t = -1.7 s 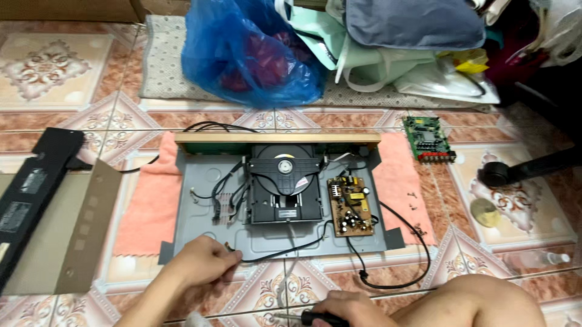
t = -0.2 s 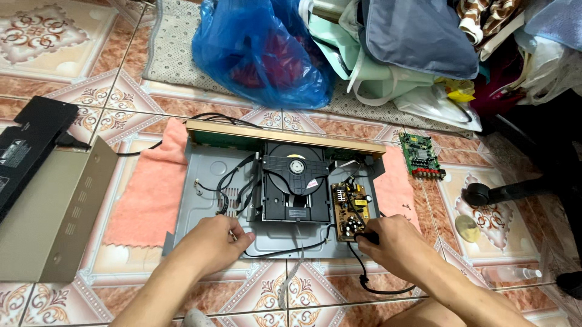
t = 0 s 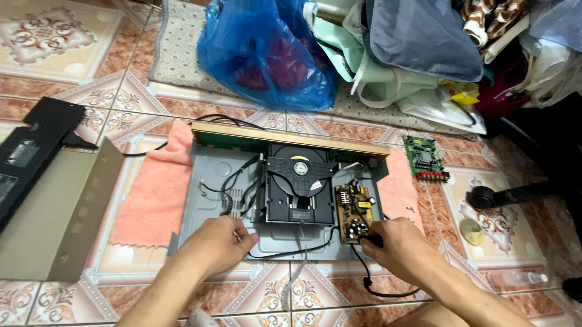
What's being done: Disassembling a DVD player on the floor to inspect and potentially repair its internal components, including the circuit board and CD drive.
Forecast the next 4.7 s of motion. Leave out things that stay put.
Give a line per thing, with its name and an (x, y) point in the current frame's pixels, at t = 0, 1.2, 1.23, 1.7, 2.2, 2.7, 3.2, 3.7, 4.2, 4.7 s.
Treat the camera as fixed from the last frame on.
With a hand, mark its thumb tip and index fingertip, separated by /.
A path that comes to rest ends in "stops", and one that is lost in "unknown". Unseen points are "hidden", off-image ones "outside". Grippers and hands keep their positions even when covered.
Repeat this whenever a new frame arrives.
black-handled screwdriver: (373, 240) (344, 225) (348, 223) (351, 231) (354, 238) (339, 248) (340, 242) (356, 268) (354, 273) (351, 272)
left hand: (257, 237)/(247, 246) (325, 263)/(337, 234) (329, 264)/(340, 230) (347, 229)/(362, 235) (354, 220)/(359, 228) (345, 242)/(343, 250) (346, 248)/(346, 239) (333, 273)/(333, 267) (334, 273)/(333, 256) (329, 273)/(328, 257)
right hand: (365, 243)/(378, 246) (354, 241)/(362, 243) (356, 239)/(362, 240) (333, 236)/(353, 234) (341, 238)/(346, 248) (337, 249)/(334, 251) (367, 235)/(370, 228) (369, 228)/(376, 230) (383, 214)/(383, 216) (389, 192)/(385, 189)

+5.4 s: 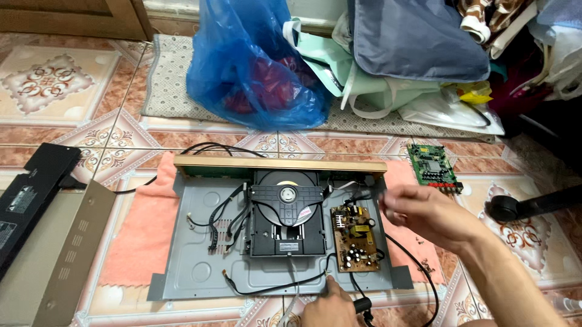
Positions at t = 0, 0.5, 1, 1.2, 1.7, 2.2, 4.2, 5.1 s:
black-handled screwdriver: (360, 306) (368, 304) (364, 277) (346, 277) (349, 284) (352, 284) (354, 282) (346, 281)
left hand: (343, 307)/(330, 280) (348, 297)/(333, 277) (345, 285)/(336, 278) (336, 293)/(316, 267) (329, 293)/(330, 289) (333, 294)/(330, 290) (331, 277)/(323, 269) (326, 292)/(327, 290)
right hand: (387, 210)/(381, 208) (345, 197)/(348, 201) (344, 206)/(354, 202) (343, 206)/(352, 204) (346, 212)/(347, 211) (345, 209)/(350, 210) (347, 209)/(357, 203) (337, 206)/(342, 197)

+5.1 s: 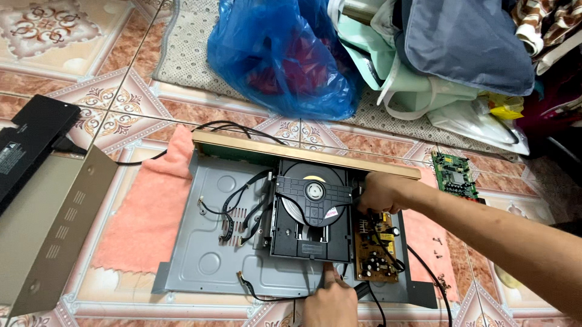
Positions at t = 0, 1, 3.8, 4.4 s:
black-handled screwdriver: (360, 291) (362, 294) (373, 191) (367, 197)
left hand: (338, 301)/(337, 297) (346, 309)/(343, 318) (380, 202)/(374, 200) (371, 210)/(370, 197)
right hand: (363, 212)/(372, 203) (359, 210)/(365, 215) unknown

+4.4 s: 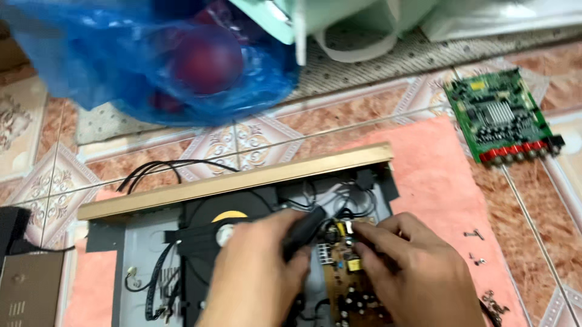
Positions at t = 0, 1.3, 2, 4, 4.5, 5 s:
black-handled screwdriver: (302, 233) (330, 231) (313, 222) hidden hidden hidden
open DVD player chassis: (250, 268) (250, 268) (250, 268) hidden hidden (268, 244)
left hand: (307, 255)/(313, 225) (293, 264)/(307, 254) (305, 240)/(310, 233) unknown
right hand: (359, 246)/(354, 221) (350, 225)/(364, 254) (365, 236)/(350, 231) unknown

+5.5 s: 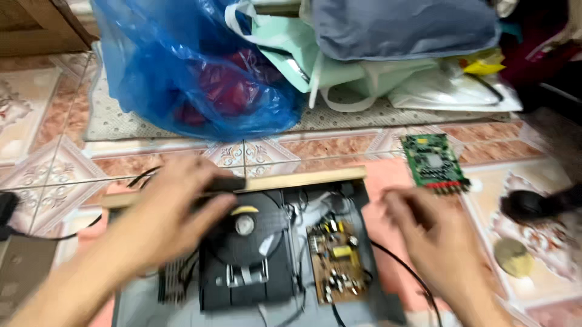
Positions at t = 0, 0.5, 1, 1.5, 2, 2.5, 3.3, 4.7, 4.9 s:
black-handled screwdriver: (223, 184) outside (349, 311) (339, 312) (329, 312) (332, 307) hidden (338, 292) (357, 292)
left hand: (233, 206)/(236, 188) outside outside/(319, 302) (332, 322)/(326, 298) (326, 326)/(331, 304) outside/(313, 310) (329, 304)/(332, 298) (330, 300)/(326, 298) (324, 305)/(328, 304)
right hand: (386, 210)/(379, 199) outside (345, 316)/(347, 309) (322, 301)/(347, 309) (323, 299)/(345, 300) (333, 316)/(333, 309) (344, 303)/(342, 300) (336, 298)/(346, 295) (318, 303)/(341, 287)

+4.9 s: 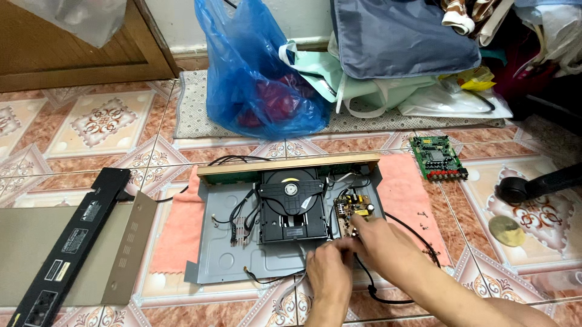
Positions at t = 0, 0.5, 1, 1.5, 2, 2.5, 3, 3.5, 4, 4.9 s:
black-handled screwdriver: (369, 234) (406, 225) (416, 234) (409, 237) (404, 239) (400, 238) (392, 247) (396, 237) (385, 242) (386, 241)
left hand: (346, 256)/(349, 255) (342, 254)/(346, 249) (332, 271)/(339, 250) (344, 262)/(345, 256) (342, 268)/(346, 255) (317, 270)/(325, 263) (334, 276)/(341, 265) (338, 275)/(346, 269) (342, 281)/(352, 275) (346, 280)/(357, 277)
right hand: (341, 244)/(357, 235) (404, 233)/(397, 219) (402, 238)/(407, 234) (398, 242)/(400, 237) (394, 245)/(396, 238) (389, 248)/(395, 241) (413, 249)/(395, 254) (382, 240)/(390, 233) (389, 255)/(396, 251) (383, 238)/(380, 225)

